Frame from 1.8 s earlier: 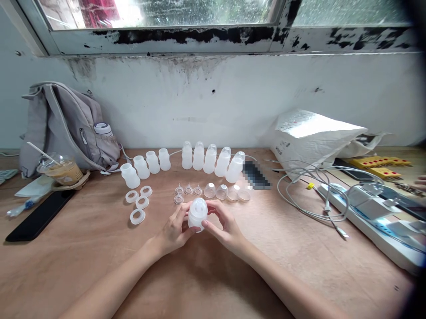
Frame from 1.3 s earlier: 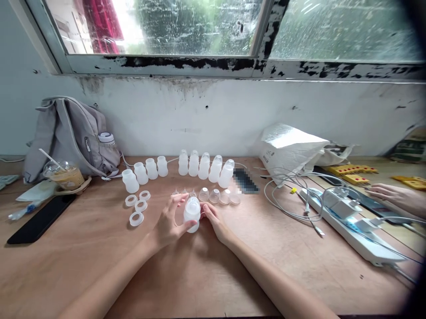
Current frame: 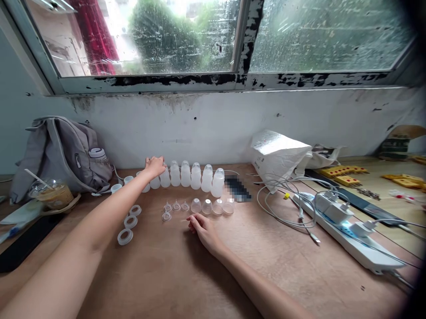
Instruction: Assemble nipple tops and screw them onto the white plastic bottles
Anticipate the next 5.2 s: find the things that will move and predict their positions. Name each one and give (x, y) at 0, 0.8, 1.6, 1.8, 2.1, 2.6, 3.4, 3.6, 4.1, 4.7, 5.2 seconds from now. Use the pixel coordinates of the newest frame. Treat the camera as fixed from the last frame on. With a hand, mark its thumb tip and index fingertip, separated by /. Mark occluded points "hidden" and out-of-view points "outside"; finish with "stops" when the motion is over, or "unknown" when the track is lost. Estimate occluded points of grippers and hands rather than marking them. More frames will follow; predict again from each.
white screw ring: (125, 237) (125, 237) (140, 226) (155, 214) (164, 213) (172, 226) (172, 233) (171, 233) (176, 229) (178, 232) (177, 227)
clear silicone nipple: (166, 215) (166, 215) (166, 217) (167, 220) (172, 231) (173, 229) (172, 231) (171, 229) (175, 228) (177, 230) (176, 227)
left hand: (166, 166)/(164, 163) (156, 198)/(159, 191) (142, 230)/(140, 232) (156, 215)/(156, 217) (161, 211)/(166, 214) (179, 231)/(173, 219) (179, 239)/(177, 225) (171, 224)/(172, 229) (169, 218)/(173, 221) (177, 225)/(177, 230) (175, 222)/(178, 224)
right hand: (191, 216)/(187, 223) (192, 217)/(188, 222) (166, 218)/(167, 214) (168, 222)/(169, 218) (174, 233)/(171, 225) (178, 227)/(175, 225) (181, 223)/(179, 222) (180, 224)/(179, 222) (177, 223)/(179, 226) (177, 226)/(181, 229) (176, 226)/(178, 224)

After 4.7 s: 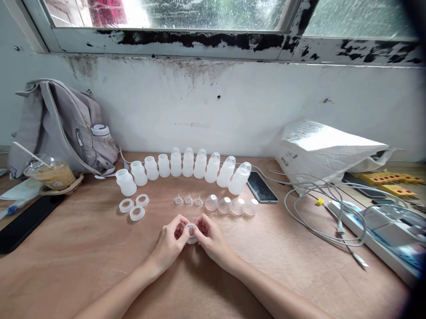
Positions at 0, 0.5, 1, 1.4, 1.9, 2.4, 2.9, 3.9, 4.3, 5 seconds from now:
white screw ring: (191, 233) (191, 228) (191, 225) (195, 227) (196, 230) (195, 229) (192, 234) (182, 229) (194, 215) (199, 213)
clear silicone nipple: (191, 232) (190, 229) (191, 228) (195, 229) (196, 232) (195, 232) (192, 235) (189, 229) (201, 216) (205, 215)
left hand: (191, 227)/(191, 231) (189, 223)/(192, 224) (190, 228)/(194, 223) (192, 232)/(196, 224) (193, 239)/(195, 233) (192, 232)/(194, 230) (189, 228)/(191, 230) (191, 224)/(189, 231) (181, 209)/(179, 200) (165, 165)/(163, 161)
right hand: (191, 226)/(195, 230) (190, 228)/(192, 225) (191, 228)/(193, 225) (195, 228)/(197, 226) (197, 230)/(198, 228) (195, 230)/(196, 230) (192, 229)/(194, 232) (194, 224)/(197, 234) (203, 212)/(204, 223) (207, 210)/(207, 219)

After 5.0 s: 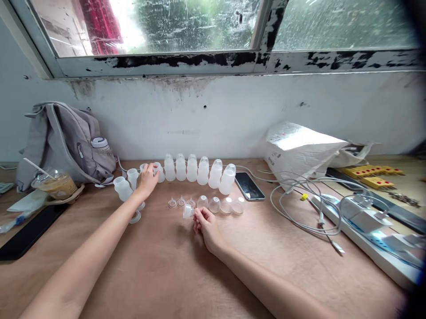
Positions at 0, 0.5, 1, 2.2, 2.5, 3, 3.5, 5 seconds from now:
white plastic bottle: (159, 173) (159, 179) (162, 190) (170, 217) (170, 219) (171, 220) (172, 223) (173, 222)
white screw ring: (188, 212) (186, 212) (187, 212) (185, 213) (185, 215) (186, 216) (186, 220) (187, 219)
left hand: (159, 171)/(157, 168) (156, 177)/(155, 177) (161, 183)/(160, 183) (176, 224)/(177, 206) (176, 227)/(178, 208) (176, 227)/(179, 208) (178, 232)/(181, 212) (180, 231)/(181, 212)
right hand: (196, 209)/(197, 218) (195, 209)/(196, 218) (195, 209)/(196, 218) (194, 211)/(195, 213) (195, 211)/(194, 213) (195, 212)/(195, 215) (194, 210)/(201, 228) (185, 227)/(189, 215)

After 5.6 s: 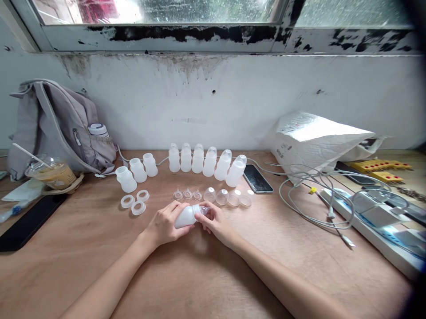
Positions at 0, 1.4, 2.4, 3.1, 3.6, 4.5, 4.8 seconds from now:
white plastic bottle: (184, 216) (180, 207) (180, 212) (183, 216) stops
white screw ring: (197, 212) (190, 200) (192, 208) (195, 213) stops
clear silicone nipple: (204, 210) (198, 194) (200, 205) (203, 212) (202, 214) hidden hidden
clear dome cap: (210, 194) (209, 195) (205, 206) (204, 212) stops
left hand: (191, 226)/(191, 207) (187, 213)/(183, 199) (186, 219)/(185, 201) (189, 224)/(189, 205) (188, 227)/(188, 207) stops
right hand: (195, 216)/(195, 209) (204, 204)/(211, 186) (210, 200)/(215, 201) (205, 204)/(208, 209) (203, 208)/(207, 211) stops

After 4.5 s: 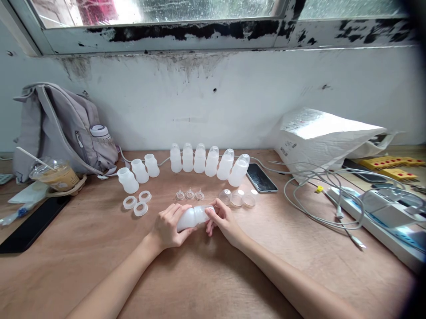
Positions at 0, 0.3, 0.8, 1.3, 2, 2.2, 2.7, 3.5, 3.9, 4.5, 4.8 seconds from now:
white plastic bottle: (186, 219) (186, 220) (194, 212) (192, 212) (190, 212) (171, 182) (163, 161) stops
white screw ring: (198, 214) (199, 215) (203, 205) (192, 203) (189, 198) (170, 168) (162, 150) stops
clear dome cap: (206, 214) (207, 213) (210, 199) (192, 195) (188, 191) (169, 162) (161, 145) (161, 148) stops
white screw ring: (140, 209) (140, 209) (140, 209) (140, 209) (140, 209) (140, 209) (140, 209) (140, 209) (140, 209) (146, 216) (161, 225)
clear silicone nipple: (200, 195) (200, 195) (200, 195) (200, 195) (200, 195) (200, 195) (200, 195) (200, 195) (200, 195) (198, 196) (193, 205)
left hand: (193, 228)/(192, 209) (192, 227)/(192, 209) (198, 220)/(196, 200) (195, 219)/(190, 194) (192, 195)/(191, 186) (176, 167)/(169, 161) (167, 147)/(161, 144) (165, 149)/(160, 146) (167, 157)/(166, 150) (150, 219)/(155, 217) (163, 231)/(167, 222)
right hand: (206, 210)/(209, 211) (205, 209)/(210, 212) (200, 214)/(201, 208) (204, 211)/(200, 208) (204, 212)/(200, 209) (204, 211)/(200, 208) (204, 211)/(200, 210) (204, 211)/(200, 210) (203, 211)/(200, 210) (199, 201)/(201, 191) (196, 201)/(196, 199)

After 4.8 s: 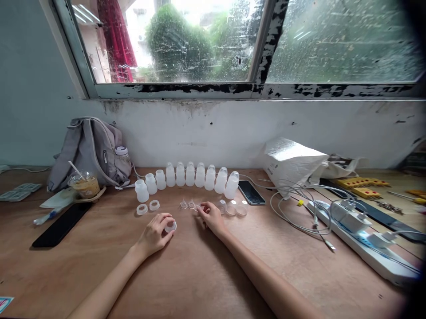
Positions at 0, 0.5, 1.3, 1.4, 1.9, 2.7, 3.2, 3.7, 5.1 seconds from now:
white screw ring: (170, 226) (189, 211) (192, 220) (192, 218) (194, 219) (194, 222) (193, 216) (194, 219) (195, 221)
clear silicone nipple: (196, 211) (192, 216) (192, 218) (192, 216) (194, 219) (194, 223) (193, 218) (194, 220) (195, 222)
left hand: (172, 231)/(175, 223) (192, 216)/(191, 206) (193, 216)/(192, 216) (191, 213)/(191, 216) (192, 213)/(193, 214) (193, 219)/(191, 221) (193, 216)/(193, 214) stops
right hand: (198, 207)/(199, 207) (196, 214)/(194, 211) (202, 210)/(198, 211) (201, 214)/(196, 211) (196, 215)/(196, 216) (194, 217)/(196, 220) (196, 215)/(194, 214) (196, 215)/(193, 213) (196, 216)/(193, 217)

